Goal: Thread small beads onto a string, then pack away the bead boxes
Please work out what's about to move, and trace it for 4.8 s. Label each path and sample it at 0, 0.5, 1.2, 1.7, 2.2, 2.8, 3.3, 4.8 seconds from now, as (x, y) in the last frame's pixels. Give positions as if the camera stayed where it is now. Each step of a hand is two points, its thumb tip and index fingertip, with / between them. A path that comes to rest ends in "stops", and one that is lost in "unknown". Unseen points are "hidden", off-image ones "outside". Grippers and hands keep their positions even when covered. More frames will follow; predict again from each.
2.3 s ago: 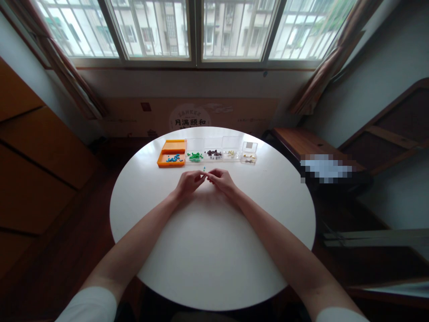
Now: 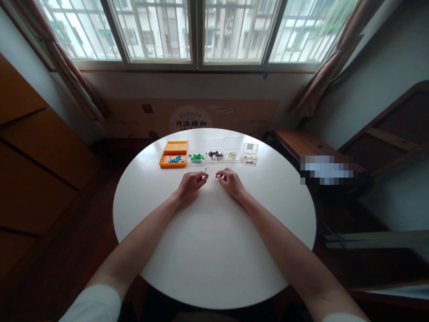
right hand: (220, 178)/(215, 176) (220, 178)/(217, 178) (215, 176)/(213, 175) (212, 180)/(212, 178) stops

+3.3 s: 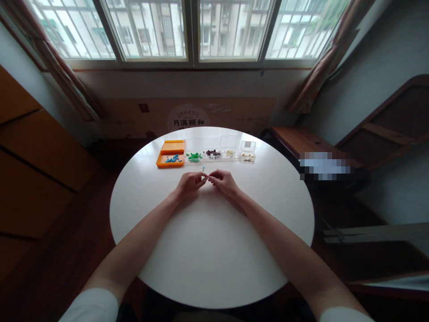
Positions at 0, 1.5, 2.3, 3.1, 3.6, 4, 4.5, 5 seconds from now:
thin clear string: (206, 177) (206, 176) (207, 178) (207, 177) (206, 177) (200, 170) (196, 168) (197, 167)
left hand: (207, 179)/(207, 179) (207, 178)/(207, 179) (207, 179)/(207, 179) (207, 179)/(207, 180) (207, 178)/(207, 179) (200, 171)/(199, 171) (196, 169)/(196, 170) (196, 168)/(196, 170)
right hand: (208, 178)/(208, 178) (208, 178)/(208, 179) (208, 178)/(208, 180) (208, 178)/(208, 180) (208, 178)/(208, 180) (210, 173)/(212, 174) (214, 151)/(214, 152) (201, 184)/(198, 182)

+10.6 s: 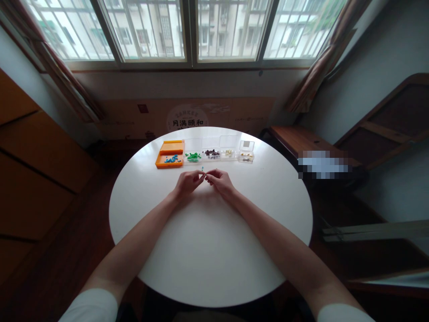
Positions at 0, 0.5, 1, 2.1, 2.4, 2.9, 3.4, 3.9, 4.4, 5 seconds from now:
small green bead: (205, 174) (205, 174) (205, 174) (198, 157) hidden hidden hidden hidden hidden hidden
small green bead: hidden hidden hidden (202, 180) (202, 180) (203, 179) (209, 173) (207, 175) stops

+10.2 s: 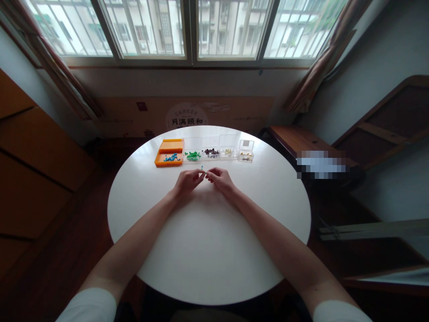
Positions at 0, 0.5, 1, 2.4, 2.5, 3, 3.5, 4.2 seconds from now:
thin clear string: (203, 173) (203, 172) (203, 172) (202, 171) (203, 171) (187, 161) (190, 163) (191, 165)
small green bead: (205, 172) (205, 172) (205, 172) (204, 171) (204, 171) (200, 169) (202, 155) hidden
left hand: (204, 175)/(205, 174) (204, 175)/(205, 174) (204, 175)/(205, 174) (203, 175)/(204, 175) (203, 176)/(204, 175) (187, 160)/(189, 162) (191, 162)/(192, 164) (192, 163)/(193, 165)
right hand: (206, 172)/(207, 174) (206, 173)/(207, 175) (206, 173)/(207, 175) (206, 173)/(206, 175) (205, 173)/(206, 175) (200, 171)/(201, 170) (205, 157)/(200, 156) (216, 175)/(215, 174)

